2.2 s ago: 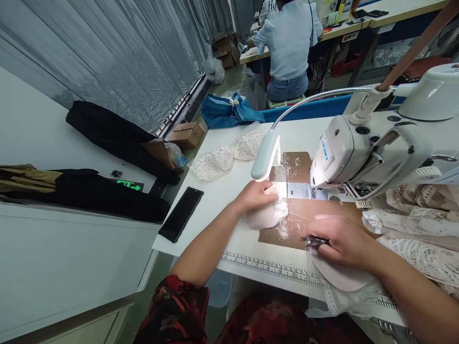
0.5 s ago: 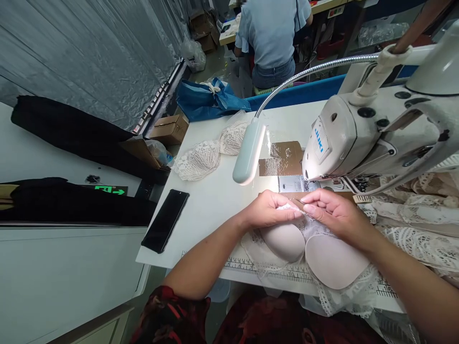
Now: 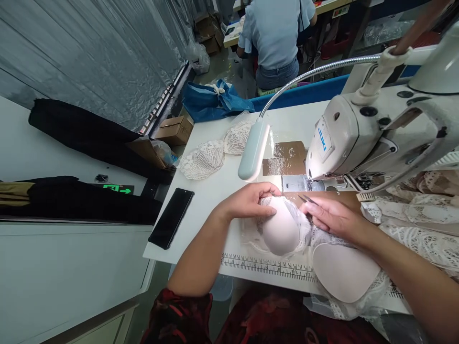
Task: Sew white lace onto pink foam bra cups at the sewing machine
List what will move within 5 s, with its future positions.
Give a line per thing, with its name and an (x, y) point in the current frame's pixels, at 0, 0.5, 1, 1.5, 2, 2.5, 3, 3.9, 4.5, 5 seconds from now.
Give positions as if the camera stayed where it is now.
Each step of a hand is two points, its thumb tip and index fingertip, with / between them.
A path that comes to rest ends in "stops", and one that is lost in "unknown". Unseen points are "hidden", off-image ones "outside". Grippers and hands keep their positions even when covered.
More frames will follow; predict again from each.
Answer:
pink foam cup with white lace: (280, 227) (281, 217) (279, 228) (280, 229) (283, 232) (292, 231) (292, 231) (277, 245) (265, 257) (366, 274)
pink foam cup with white lace: (344, 271) (344, 271) (344, 271) (344, 271) (344, 271) (344, 271) (344, 271) (354, 277) (342, 243) (396, 294)
dark metal thread snips: (311, 203) (317, 203) (317, 202) (307, 206) (302, 207) (313, 206) (319, 208) (378, 256) (371, 231) (382, 240)
left hand: (277, 213)/(281, 199) (282, 199)/(281, 197) (295, 210)/(291, 210) (300, 210)/(298, 210) (301, 213)/(300, 212) (300, 214)/(293, 208) (290, 211)/(283, 208) unknown
right hand: (305, 206)/(300, 218) (303, 211)/(308, 210) (302, 206)/(304, 202) (300, 210)/(297, 205) (300, 210)/(297, 209) (300, 208)/(301, 212) (304, 208)/(304, 211) (364, 255)/(362, 256) (358, 236)/(352, 228) (372, 251)/(372, 249)

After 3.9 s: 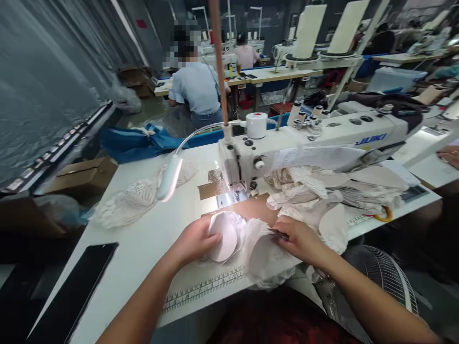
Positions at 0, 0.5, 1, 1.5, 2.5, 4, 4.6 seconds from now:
pink foam cup with white lace: (207, 255) (192, 267) (263, 245) (263, 245) (246, 254) hidden hidden
pink foam cup with white lace: (267, 255) (253, 233) (280, 253) (273, 253) (275, 255) (96, 199) (127, 203)
pink foam cup with white lace: hidden hidden hidden hidden (160, 291) (124, 307) (136, 320)
pink foam cup with white lace: hidden hidden hidden hidden (196, 215) (127, 229) (127, 229)
dark metal thread snips: (280, 234) (273, 218) (276, 221) (275, 222) (275, 220) (164, 205) (200, 223)
right hand: (273, 237)/(274, 239) (267, 225)/(265, 222) (274, 231)/(276, 230) (275, 233)/(275, 230) (270, 230)/(270, 229) (147, 212)/(134, 204) (190, 230)/(193, 227)

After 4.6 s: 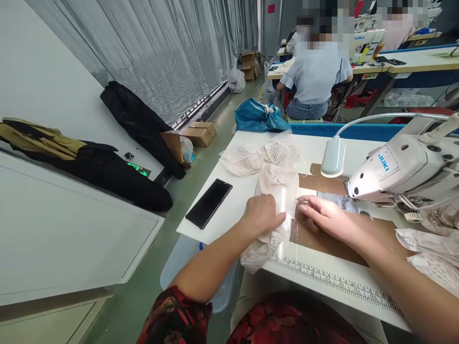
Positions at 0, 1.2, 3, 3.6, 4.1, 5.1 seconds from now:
pink foam cup with white lace: (262, 244) (285, 255) (415, 272) (389, 304) (383, 291) (367, 281)
dark metal thread snips: (304, 204) (301, 224) hidden (452, 272) stops
left hand: (284, 214)/(273, 210) (290, 236)/(289, 208) (301, 243)/(305, 208) (378, 341)/(385, 304) (349, 255)/(335, 269) (357, 266)/(349, 263)
right hand: (302, 205)/(297, 203) (301, 225)/(292, 225) (400, 330)/(381, 310) (392, 297)/(391, 299) (374, 281)/(369, 256) (361, 265)/(355, 274)

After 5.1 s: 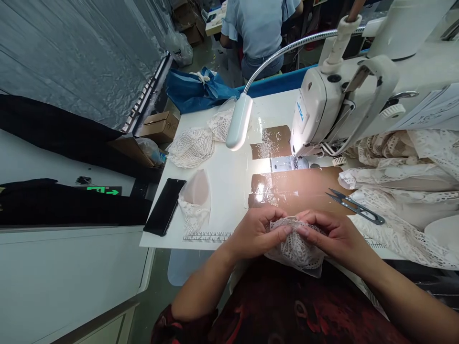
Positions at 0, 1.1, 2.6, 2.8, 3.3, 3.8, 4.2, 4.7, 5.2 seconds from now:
pink foam cup with white lace: (296, 246) (309, 247) (280, 220) (279, 220) (284, 263) (302, 240) hidden (281, 158) (286, 163)
left hand: (292, 230)/(290, 227) (302, 240)/(302, 210) (283, 231)/(281, 200) (282, 232)/(280, 203) (293, 239)/(290, 230) (299, 226)/(293, 222) (255, 171)/(249, 181) (306, 193)/(295, 190) (295, 179)/(298, 177)
right hand: (296, 228)/(295, 236) (314, 219)/(315, 223) (323, 194)/(328, 197) (324, 192)/(328, 191) (290, 230)/(296, 236) (296, 223)/(305, 230) (311, 188)/(306, 189) (308, 182)/(296, 184) (311, 180)/(295, 175)

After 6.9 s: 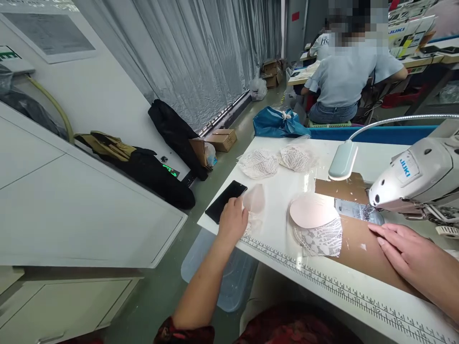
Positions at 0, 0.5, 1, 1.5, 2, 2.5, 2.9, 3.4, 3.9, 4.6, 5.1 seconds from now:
pink foam cup with white lace: (315, 224) (315, 224) (322, 216) (271, 206) stops
pink foam cup with white lace: (253, 205) (301, 226) (373, 270) (403, 274) (376, 296) (360, 290) (350, 269) (364, 273) (354, 281) (364, 288) (364, 283)
left hand: (244, 207)/(244, 201) (284, 239)/(286, 237) (341, 249)/(341, 236) (317, 271)/(323, 224) (352, 285)/(364, 260) (336, 277)/(341, 273) (321, 236)/(331, 241) (320, 253)/(318, 251) (367, 285)/(356, 269) (374, 261)/(371, 265) (369, 239)/(352, 248)
right hand: (383, 243)/(364, 229) (326, 248)/(315, 220) (384, 249)/(378, 259) (385, 316)/(380, 309) (376, 283)/(371, 282) (384, 286)/(400, 279) (386, 270)/(376, 282) (391, 269)/(395, 276) (371, 264)/(376, 279) (371, 256)/(369, 263) (381, 252)/(378, 256)

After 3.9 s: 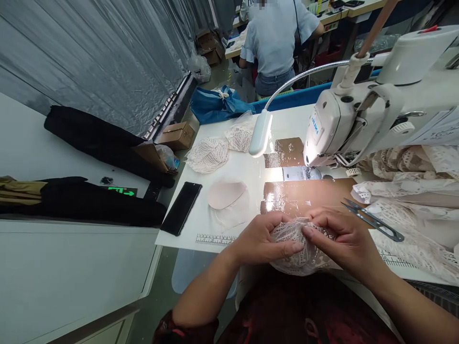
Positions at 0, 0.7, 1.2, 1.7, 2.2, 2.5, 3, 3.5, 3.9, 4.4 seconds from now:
pink foam cup with white lace: (298, 247) (307, 248) (306, 245) (279, 186) (284, 182) (284, 179) (283, 175) (285, 175) (290, 210) (289, 211)
left hand: (302, 250)/(297, 236) (306, 225)/(307, 227) (301, 206)/(293, 217) (294, 185)/(292, 192) (310, 189)/(311, 193) (308, 185)/(310, 182) (303, 180)/(307, 174) (292, 183)/(300, 176) (279, 176)/(290, 174) (275, 175)/(279, 177)
right hand: (305, 228)/(311, 239) (306, 220)/(308, 224) (312, 214)/(312, 216) (332, 188)/(320, 189) (321, 194)/(310, 193) (325, 188)/(310, 182) (331, 190)/(309, 180) (329, 191)/(309, 184) (323, 197)/(306, 194) (316, 202)/(305, 199)

